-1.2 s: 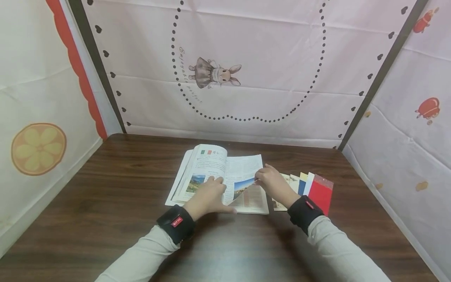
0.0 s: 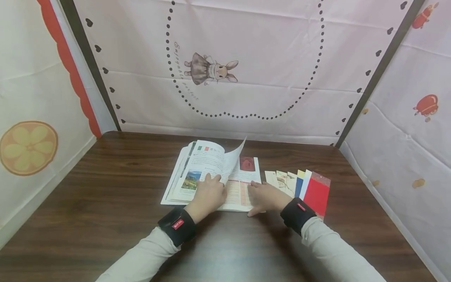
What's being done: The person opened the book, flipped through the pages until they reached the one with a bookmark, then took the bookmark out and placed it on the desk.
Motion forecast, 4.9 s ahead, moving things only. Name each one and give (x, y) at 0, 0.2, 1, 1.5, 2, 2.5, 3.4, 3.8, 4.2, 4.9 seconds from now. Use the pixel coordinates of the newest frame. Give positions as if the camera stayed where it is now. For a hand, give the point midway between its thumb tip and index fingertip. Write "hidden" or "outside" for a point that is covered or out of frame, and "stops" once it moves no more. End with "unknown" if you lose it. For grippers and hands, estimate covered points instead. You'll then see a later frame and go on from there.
right hand: (238, 200) (238, 200) (237, 199) (240, 198) (244, 190) (235, 176) (239, 199) (239, 200) (239, 200) (235, 193)

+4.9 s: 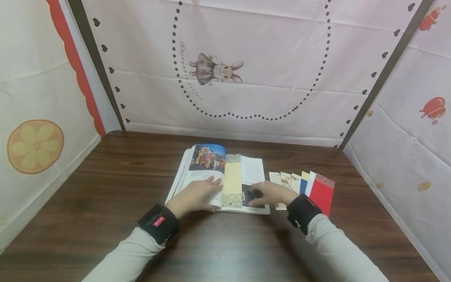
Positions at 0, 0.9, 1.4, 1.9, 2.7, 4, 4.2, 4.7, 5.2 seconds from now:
yellow bookmark with patterned ends: (233, 180) (239, 180) (300, 185) (323, 199) stops
left hand: (210, 197) (211, 199) (212, 197) (213, 197) (213, 198) (218, 199) (220, 200) (217, 194) (218, 187)
right hand: (239, 194) (236, 183) (293, 188) (319, 203) (257, 191) (244, 188) (240, 182) (245, 171) (246, 202)

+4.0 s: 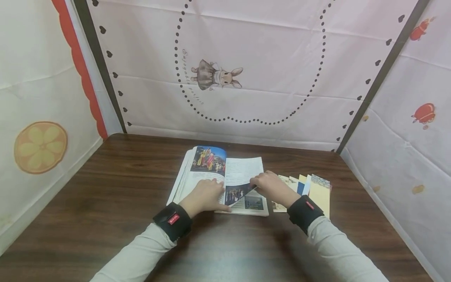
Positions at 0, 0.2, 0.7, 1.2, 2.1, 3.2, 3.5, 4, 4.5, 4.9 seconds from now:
left hand: (218, 200) (220, 201) (217, 195) (218, 188) unknown
right hand: (244, 189) (239, 183) (244, 172) (245, 203) (246, 207) (246, 184) (239, 176) (241, 172) (246, 199) (245, 196)

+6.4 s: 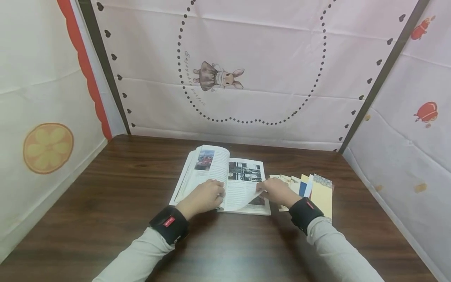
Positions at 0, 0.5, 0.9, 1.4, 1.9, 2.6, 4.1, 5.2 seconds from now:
left hand: (213, 197) (220, 200) (222, 195) (218, 192) (192, 179) (208, 192) (222, 202) (216, 195)
right hand: (248, 193) (241, 178) (249, 173) (244, 202) (243, 202) (246, 200) (238, 187) (247, 203)

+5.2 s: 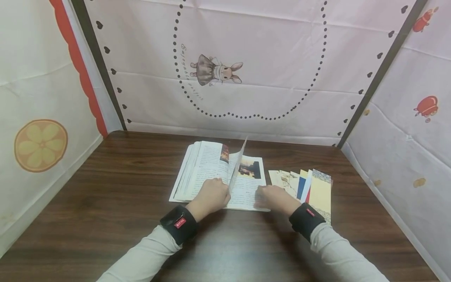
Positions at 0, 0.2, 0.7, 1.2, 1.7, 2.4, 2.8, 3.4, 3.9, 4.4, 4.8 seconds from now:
left hand: (215, 193) (211, 183) (191, 176) unknown
right hand: (246, 200) (245, 204) (245, 204) (246, 201) (250, 195) (239, 181) (240, 174) (237, 196) (239, 198) (237, 199) (231, 184)

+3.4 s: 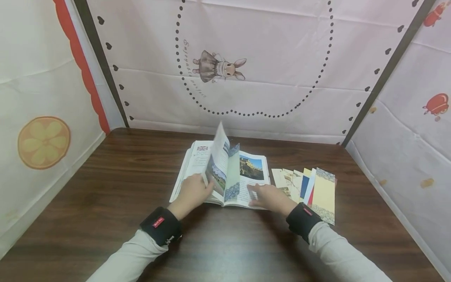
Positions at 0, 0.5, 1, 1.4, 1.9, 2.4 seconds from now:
pale green bookmark with blue patterned ends: (233, 173) (233, 173) (233, 173) (233, 173) (237, 171) (296, 173)
left hand: (201, 183) (197, 173) (208, 192) stops
right hand: (239, 194) (241, 197) (240, 198) (233, 183) (236, 180) (290, 181)

